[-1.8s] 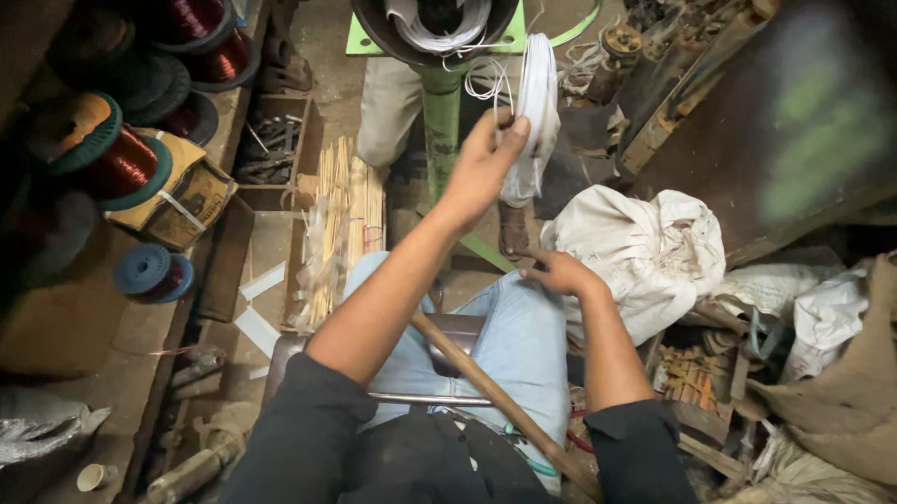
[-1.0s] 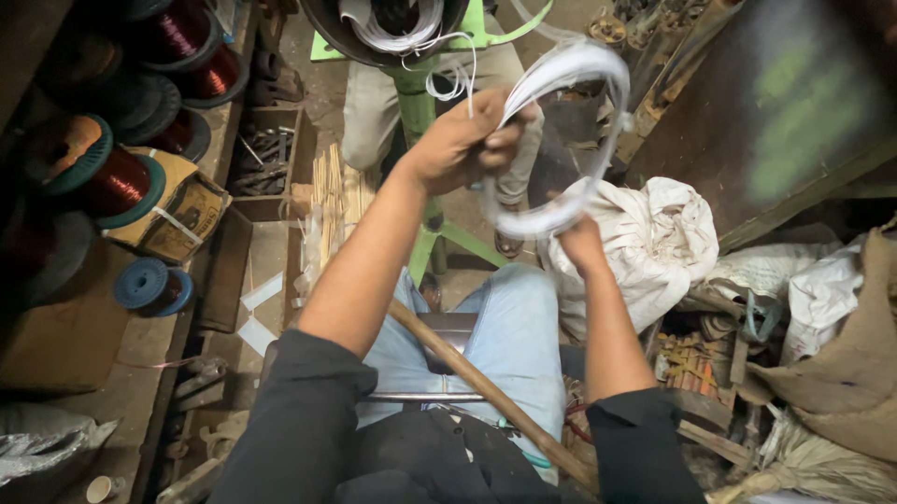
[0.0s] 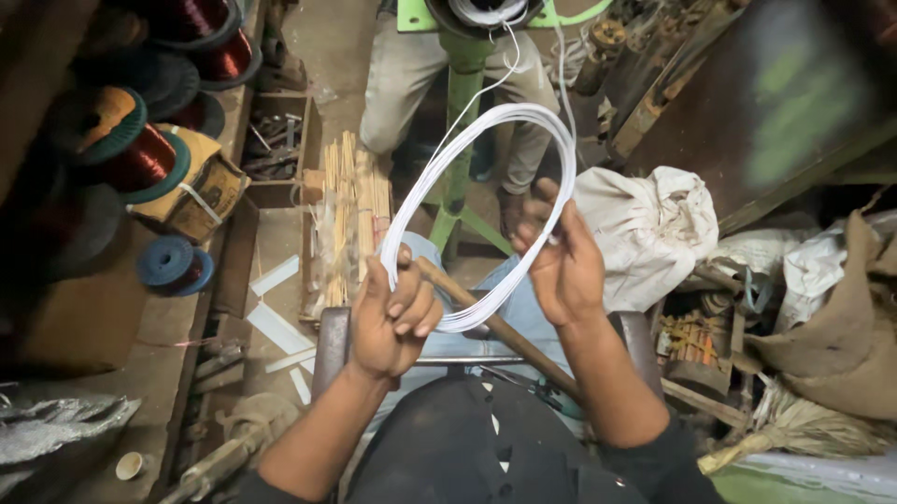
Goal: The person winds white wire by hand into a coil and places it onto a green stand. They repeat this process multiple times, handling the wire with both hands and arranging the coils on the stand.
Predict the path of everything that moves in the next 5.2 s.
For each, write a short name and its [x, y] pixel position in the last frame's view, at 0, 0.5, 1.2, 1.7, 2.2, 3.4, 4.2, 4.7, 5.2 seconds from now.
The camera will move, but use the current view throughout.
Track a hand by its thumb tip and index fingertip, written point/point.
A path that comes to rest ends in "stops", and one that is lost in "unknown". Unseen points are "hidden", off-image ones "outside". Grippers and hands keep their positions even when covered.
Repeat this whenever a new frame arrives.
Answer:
white wire coil: [479, 217] [459, 201] [423, 172] [386, 171] [404, 188] [429, 160] [435, 161] [434, 159] [409, 148]
left hand: [365, 260]/[406, 260] [369, 237]/[412, 266] [307, 231]/[329, 202] [315, 192]/[286, 81] [307, 183]/[299, 112] [303, 164]/[319, 88] [322, 159]/[337, 101] [335, 166]/[330, 92] [296, 160]/[270, 86]
right hand: [574, 205]/[544, 187] [409, 209]/[387, 193] [362, 128]/[372, 104] [428, 228]/[436, 79] [473, 249]/[469, 143] [433, 234]/[450, 225] [395, 243]/[421, 226] [409, 232]/[428, 225] [556, 97]/[544, 81]

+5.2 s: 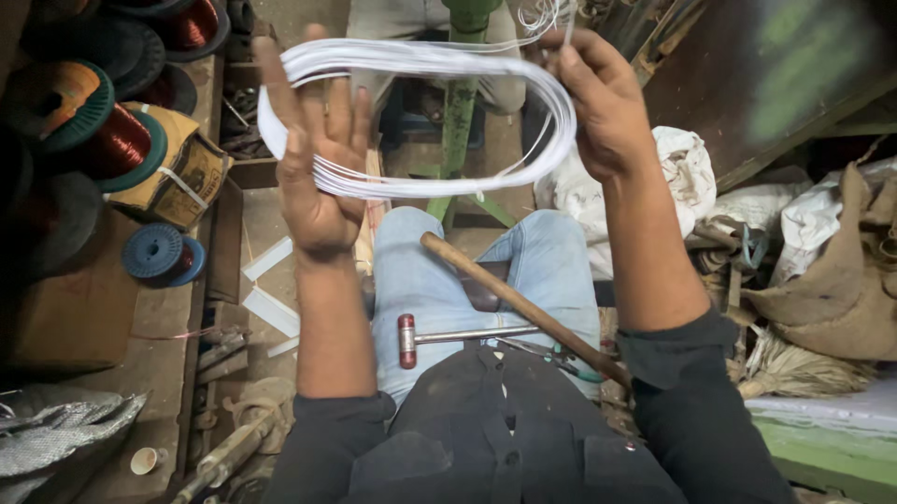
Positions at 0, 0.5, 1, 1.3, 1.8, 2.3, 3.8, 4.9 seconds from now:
white wire coil: [418, 119] [433, 114] [530, 83] [545, 76] [548, 73] [554, 62] [581, 49] [572, 52]
left hand: [304, 138]/[263, 55] [316, 107]/[299, 29] outside outside outside outside [499, 0]/outside [494, 3]/outside
right hand: [569, 57]/[555, 39] [547, 120]/[535, 69] [563, 68]/outside [561, 72]/[567, 1] [574, 41]/outside [612, 19]/outside outside outside

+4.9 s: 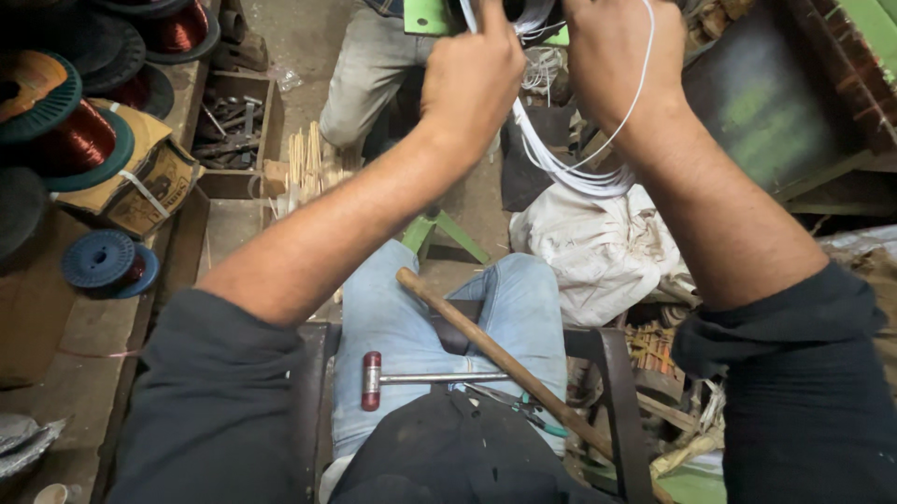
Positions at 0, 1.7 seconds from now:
white wire coil: [561, 109] [572, 81]
left hand: [491, 54]/[485, 30] [511, 29]/[510, 24]
right hand: [592, 21]/[581, 15] outside

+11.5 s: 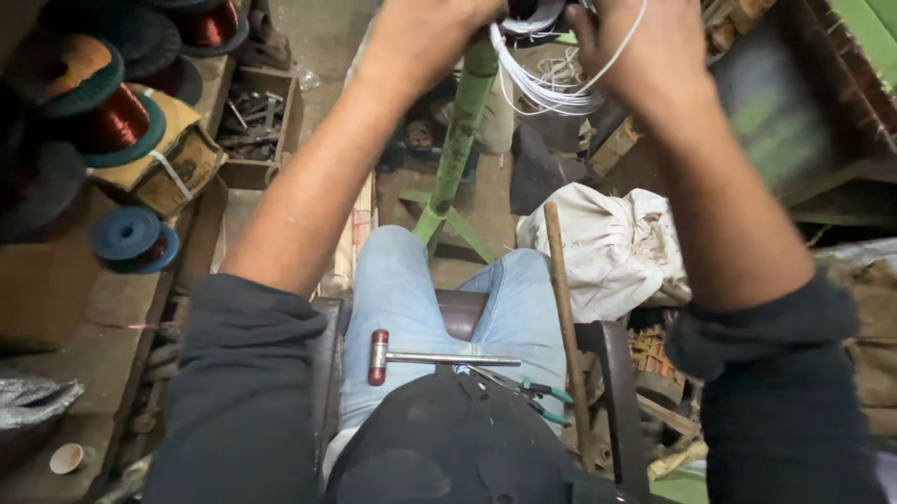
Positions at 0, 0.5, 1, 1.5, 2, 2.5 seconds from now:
white wire coil: [549, 59] [566, 52] [555, 56] [549, 54] [544, 62] [538, 53]

